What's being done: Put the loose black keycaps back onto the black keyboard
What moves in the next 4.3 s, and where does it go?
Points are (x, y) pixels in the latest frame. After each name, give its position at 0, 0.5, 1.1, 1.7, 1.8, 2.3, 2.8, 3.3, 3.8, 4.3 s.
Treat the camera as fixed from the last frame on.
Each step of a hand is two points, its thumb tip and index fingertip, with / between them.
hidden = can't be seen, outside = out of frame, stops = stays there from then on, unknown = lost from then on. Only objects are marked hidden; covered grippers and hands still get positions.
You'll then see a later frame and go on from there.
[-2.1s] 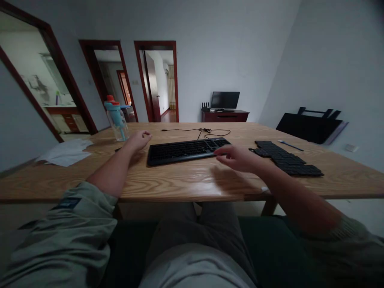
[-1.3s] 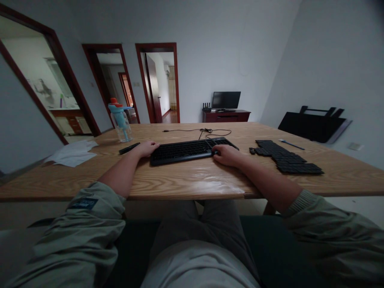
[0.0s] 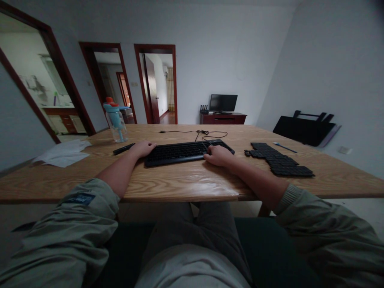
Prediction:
black keyboard: (188, 152) (188, 154) (190, 155) (197, 161) stops
black keycap: (247, 154) (247, 154) (247, 154) (247, 154) (247, 154) (247, 153) (227, 148) (194, 140) (181, 143) (181, 143)
left hand: (157, 144)/(153, 149) (157, 145)/(155, 149) (157, 145)/(155, 149) (161, 149)/(159, 151) (161, 149)/(159, 152) (158, 145)/(155, 151) (156, 142)/(155, 149) (186, 141)/(184, 140) (186, 143)/(181, 143) (183, 143)/(179, 143)
right hand: (205, 155)/(209, 156) (206, 158)/(212, 160) (206, 141)/(209, 143) (222, 141)/(223, 144) (235, 139)/(233, 139) (248, 154)/(250, 154) unknown

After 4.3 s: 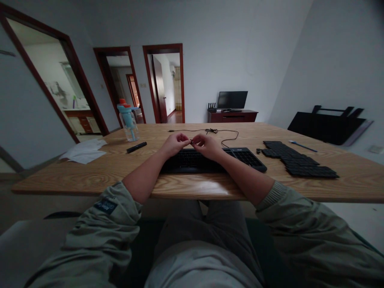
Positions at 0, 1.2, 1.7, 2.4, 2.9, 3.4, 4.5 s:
black keycap: (191, 142) (163, 151) (163, 150) (163, 151) (162, 151) hidden (163, 151)
left hand: (192, 142)/(188, 142) (164, 152)/(163, 151) stops
right hand: (193, 145)/(192, 143) (199, 149)/(197, 146) (199, 149)/(197, 144) (199, 149)/(196, 146) (198, 149)/(197, 148) (198, 149)/(197, 150) (199, 150)/(199, 152)

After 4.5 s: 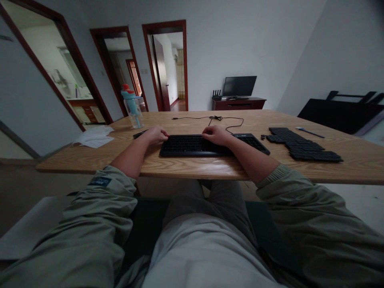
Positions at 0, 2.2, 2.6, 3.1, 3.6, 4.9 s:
black keycap: (263, 138) (261, 133) (206, 119) (200, 124) (199, 124) (196, 127)
left hand: (168, 140)/(168, 139) (168, 128)/(168, 129) (200, 129)/(200, 120) (198, 130)/(199, 124) (196, 130)/(199, 125) (192, 130)/(194, 127)
right hand: (203, 135)/(203, 137) (252, 131)/(258, 133) (204, 120)/(206, 123) (201, 126)/(202, 127) (201, 128)/(201, 129) (198, 128)/(198, 130)

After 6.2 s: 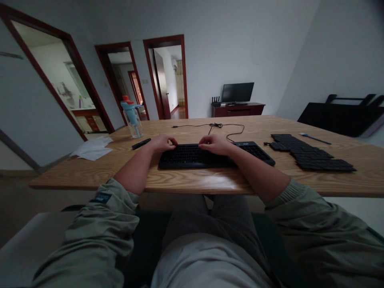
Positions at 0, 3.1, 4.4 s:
black keycap: (266, 143) (260, 138) (196, 139)
left hand: (175, 147)/(177, 146) (169, 146)/(177, 147) (193, 143)/(195, 139)
right hand: (199, 146)/(199, 148) (257, 138)/(260, 136) (198, 143)/(197, 141)

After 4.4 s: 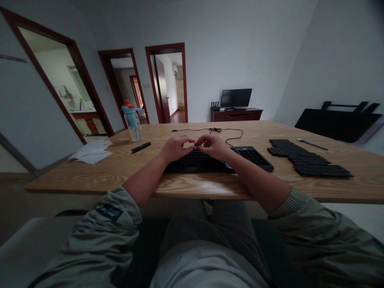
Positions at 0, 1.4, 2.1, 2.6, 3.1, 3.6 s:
black keycap: (196, 144) (171, 150) stops
left hand: (193, 147)/(195, 143) (172, 151)/(172, 151) stops
right hand: (197, 147)/(197, 145) (202, 153)/(202, 153) stops

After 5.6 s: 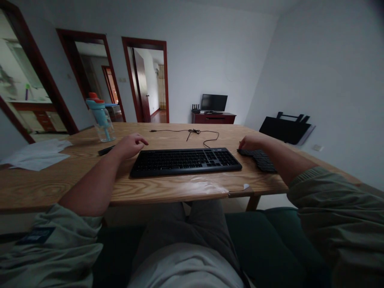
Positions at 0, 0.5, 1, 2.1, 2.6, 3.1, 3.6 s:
black keycap: (239, 150) (235, 148) (171, 145) (150, 148) (150, 150) (153, 151) (156, 152)
left hand: (142, 145)/(147, 146) (143, 144)/(148, 145) (164, 148)/(165, 141) (152, 149)/(153, 148) (150, 152)/(151, 152) unknown
right hand: (243, 150)/(240, 151) (236, 151)/(235, 150) (173, 146)/(169, 144) (143, 189)/(138, 194) unknown

